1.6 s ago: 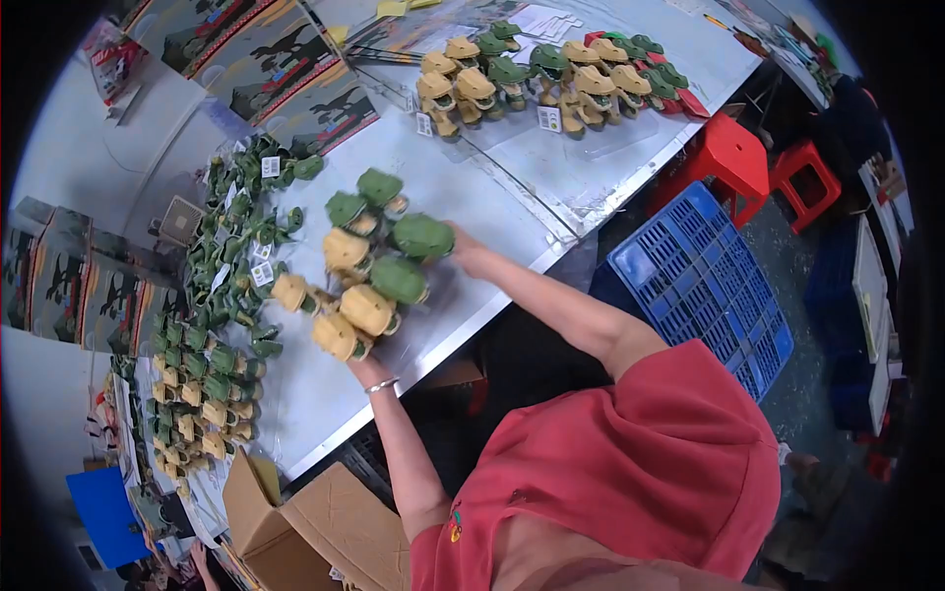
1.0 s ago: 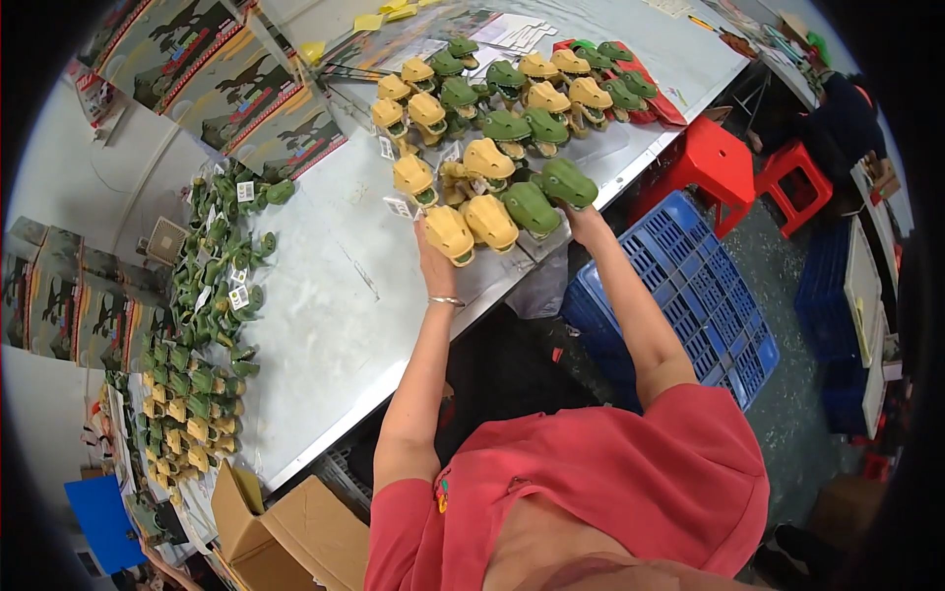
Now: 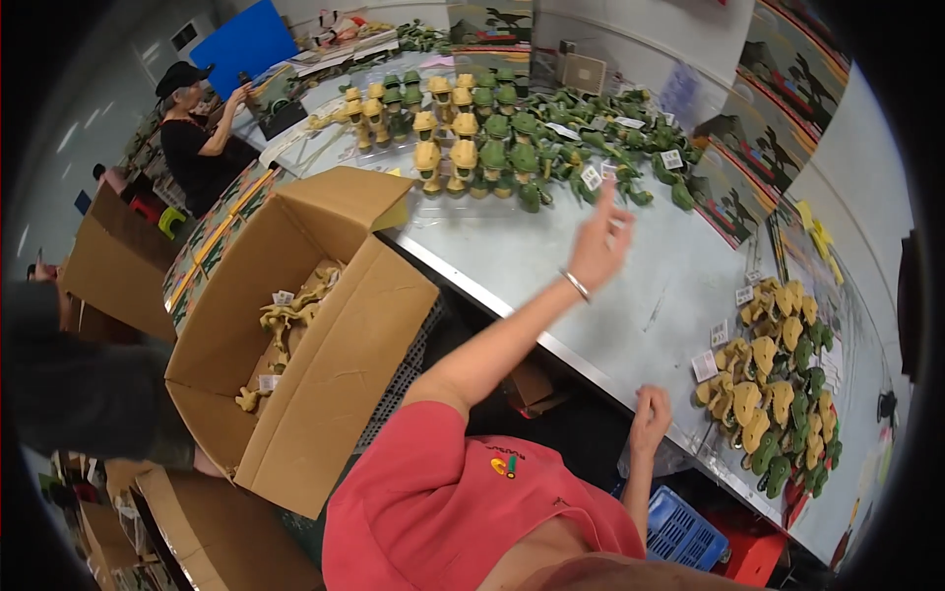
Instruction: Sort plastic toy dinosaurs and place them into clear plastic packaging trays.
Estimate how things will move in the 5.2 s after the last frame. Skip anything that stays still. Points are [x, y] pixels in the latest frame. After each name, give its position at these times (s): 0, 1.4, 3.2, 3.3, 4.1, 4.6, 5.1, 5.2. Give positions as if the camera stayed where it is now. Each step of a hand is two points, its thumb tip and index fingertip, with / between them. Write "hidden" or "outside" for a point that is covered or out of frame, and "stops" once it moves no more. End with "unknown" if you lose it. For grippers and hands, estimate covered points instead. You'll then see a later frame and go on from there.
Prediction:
clear plastic tray: hidden hidden hidden hidden [824, 261] [821, 284] [858, 240] [863, 217]
left hand: [630, 237]/[614, 186] [528, 286]/[531, 260] [528, 284]/[526, 258] [528, 285]/[526, 259] [645, 278]/[652, 256] [630, 288]/[638, 262] stops
right hand: [646, 393]/[642, 397] [613, 362]/[624, 345] unknown

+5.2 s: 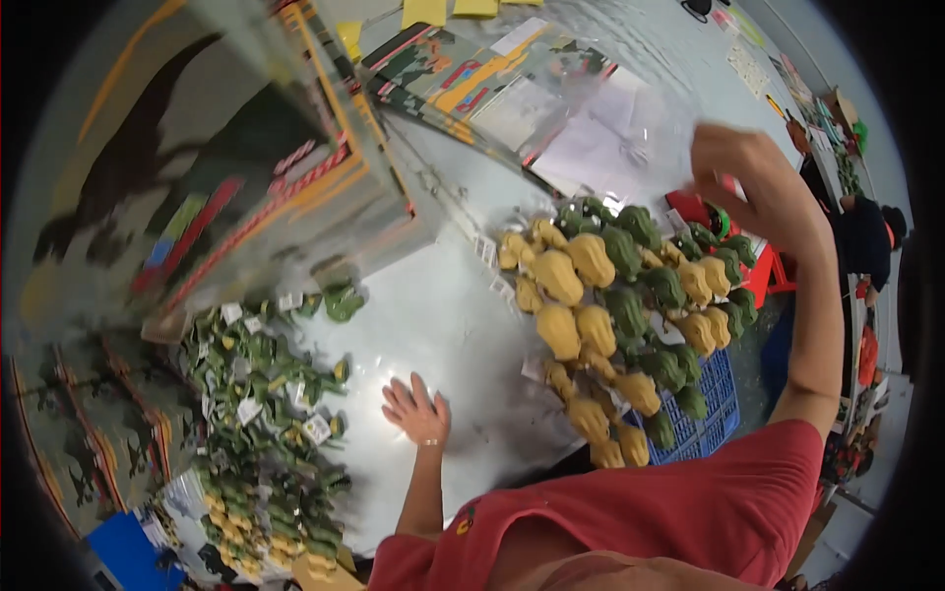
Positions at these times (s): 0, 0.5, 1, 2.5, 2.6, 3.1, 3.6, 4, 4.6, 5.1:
clear plastic tray: [628, 140] [369, 395] [369, 395] [414, 394] [416, 389] [416, 391] [401, 414] [403, 423] [413, 449] [421, 499]
clear plastic tray: [601, 129] [601, 129] [601, 129] [600, 142] [594, 137] [584, 138] [573, 311] [415, 397] [445, 390] [408, 394]
left hand: [437, 395]/[413, 375] [436, 401]/[412, 382] [453, 395]/[420, 372] [462, 414]/[452, 396] [462, 414]/[449, 397] [459, 414]/[448, 399] [450, 412]/[439, 402] [448, 408]/[436, 406] [456, 438]/[450, 437] [445, 498]/[442, 492]
right hand: [701, 184]/[718, 181] [507, 210]/[499, 203] [596, 118]/[590, 112] [613, 137]/[609, 136] [608, 136]/[601, 135] [614, 135]/[614, 137] [636, 409]/[635, 384] [462, 481]/[444, 465] [542, 460]/[535, 454] [452, 418]/[449, 419]

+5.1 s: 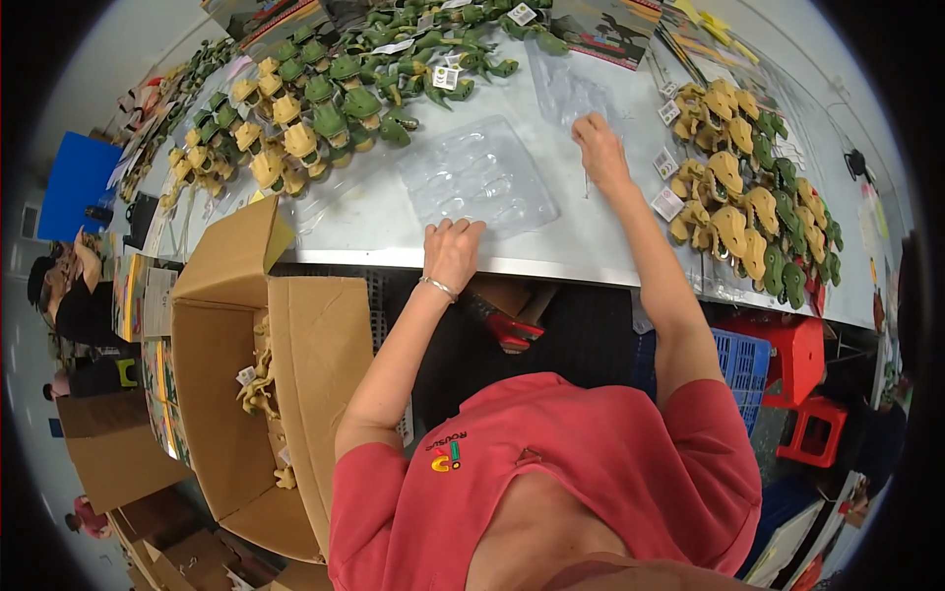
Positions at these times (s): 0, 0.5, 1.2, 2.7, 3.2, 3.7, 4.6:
clear plastic tray: [475, 180] [474, 187] [435, 203] [511, 193] [510, 165] [500, 160] [500, 160]
clear plastic tray: [569, 86] [520, 23] [242, 109] [262, 94] stops
green toy dinosaur: [394, 123] [394, 123] [394, 123] [394, 123] [394, 123] [408, 103] [499, 214]
left hand: [472, 243]/[479, 228] [464, 252]/[452, 221] [454, 237]/[429, 206] [424, 214]/[390, 189] [492, 238]/[481, 201] [492, 233]/[473, 200] [420, 205]/[432, 188]
right hand: [582, 135]/[578, 134] [543, 51]/[550, 40] [279, 91]/[265, 88] [582, 155]/[578, 155] [521, 104]/[520, 91] [412, 124]/[400, 94] [571, 201]/[531, 180]

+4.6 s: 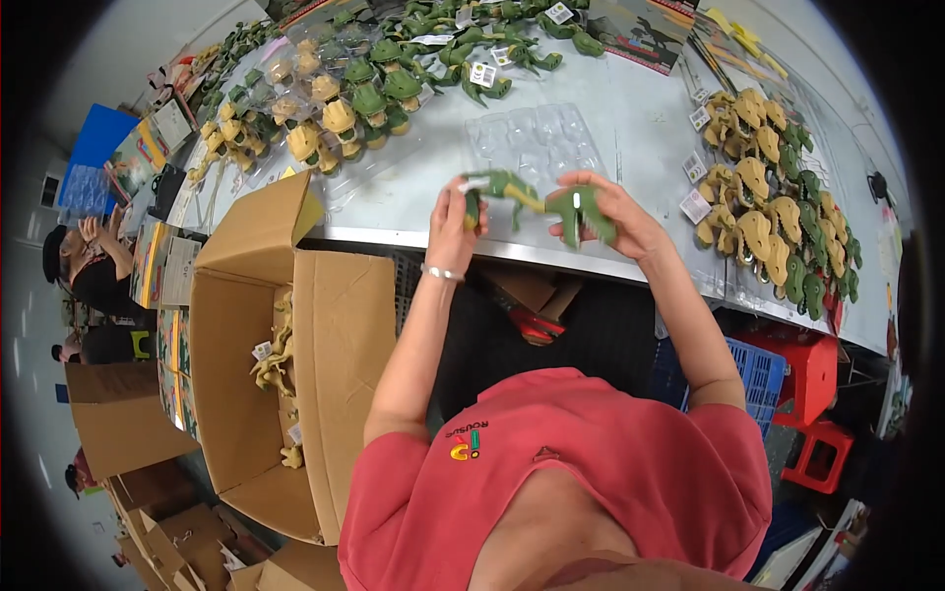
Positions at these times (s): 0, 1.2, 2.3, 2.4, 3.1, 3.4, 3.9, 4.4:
clear plastic tray: [534, 152] [522, 174] [520, 177] [525, 173] [513, 161] [519, 157] [513, 159] [513, 163]
green toy dinosaur: [534, 202] [478, 124] [475, 122] [467, 123] [569, 90] [545, 81] [545, 93] [543, 101]
left hand: [455, 190]/[468, 175] [527, 207]/[497, 173] [517, 201]/[489, 156] [516, 201]/[488, 158] [551, 181]/[527, 144] [563, 185]/[545, 139] [563, 188]/[542, 144] [568, 190]/[546, 135]
right hand: [605, 193]/[566, 172] [489, 126]/[493, 107] [470, 136]/[479, 119] [466, 138]/[477, 120] [571, 87]/[588, 77] [547, 86]/[556, 67] [551, 101]/[554, 83] [540, 104]/[545, 87]

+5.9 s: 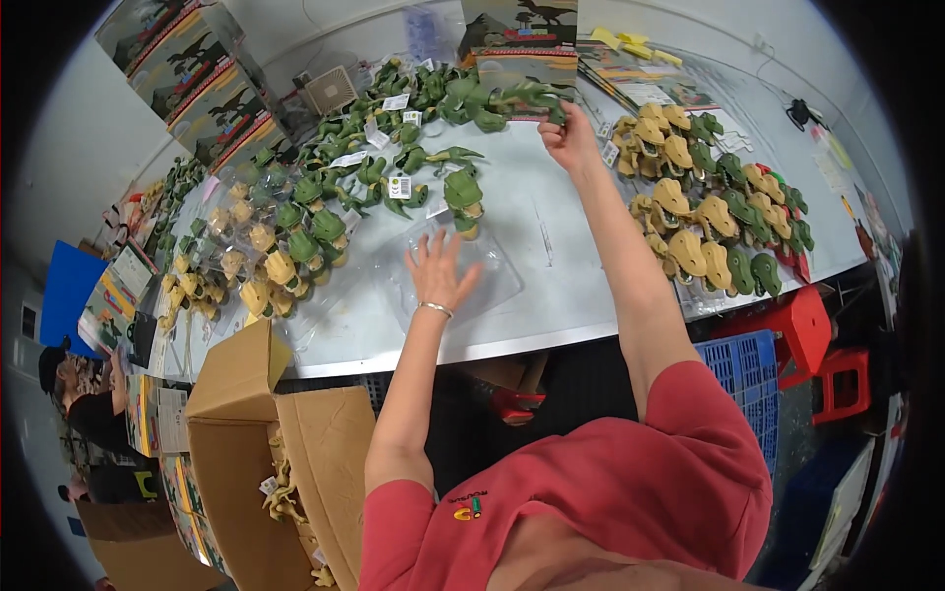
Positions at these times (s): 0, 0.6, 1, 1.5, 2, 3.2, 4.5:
green toy dinosaur: [498, 102] [343, 321] [434, 361] [372, 182] [423, 218] [434, 224] [435, 224]
left hand: [485, 270]/[458, 234] [418, 293]/[392, 259] [420, 368]/[393, 343] [422, 273]/[387, 257] [470, 272]/[454, 245] [471, 270]/[454, 228] [467, 269]/[456, 237]
right hand: [557, 104]/[548, 109] [449, 303]/[438, 298] [430, 355]/[414, 316] [388, 153]/[381, 126] [403, 198]/[398, 175] [425, 209]/[433, 192] [433, 232]/[421, 210]

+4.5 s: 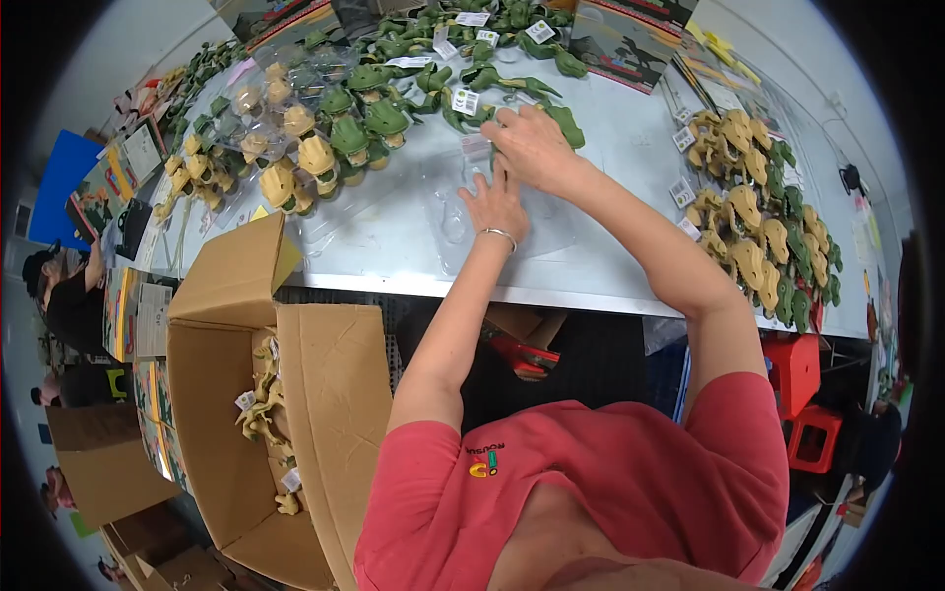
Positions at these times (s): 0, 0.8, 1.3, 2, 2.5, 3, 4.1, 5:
green toy dinosaur: [505, 81] [505, 81] [497, 91] [644, 206] [553, 296] [568, 215] [503, 190] [515, 196]
left hand: [511, 207]/[506, 171] [502, 210]/[498, 177] [503, 219]/[500, 178] [523, 233]/[521, 211] [503, 293]/[499, 263] [526, 246]/[510, 221] [524, 240]/[512, 208] [523, 243]/[513, 212]
right hand: [495, 159]/[486, 132] [510, 53]/[500, 39] [534, 115]/[537, 92] [628, 204]/[618, 187] [601, 311]/[591, 257] [603, 232]/[607, 218] [517, 202]/[511, 189] [518, 201]/[507, 187]

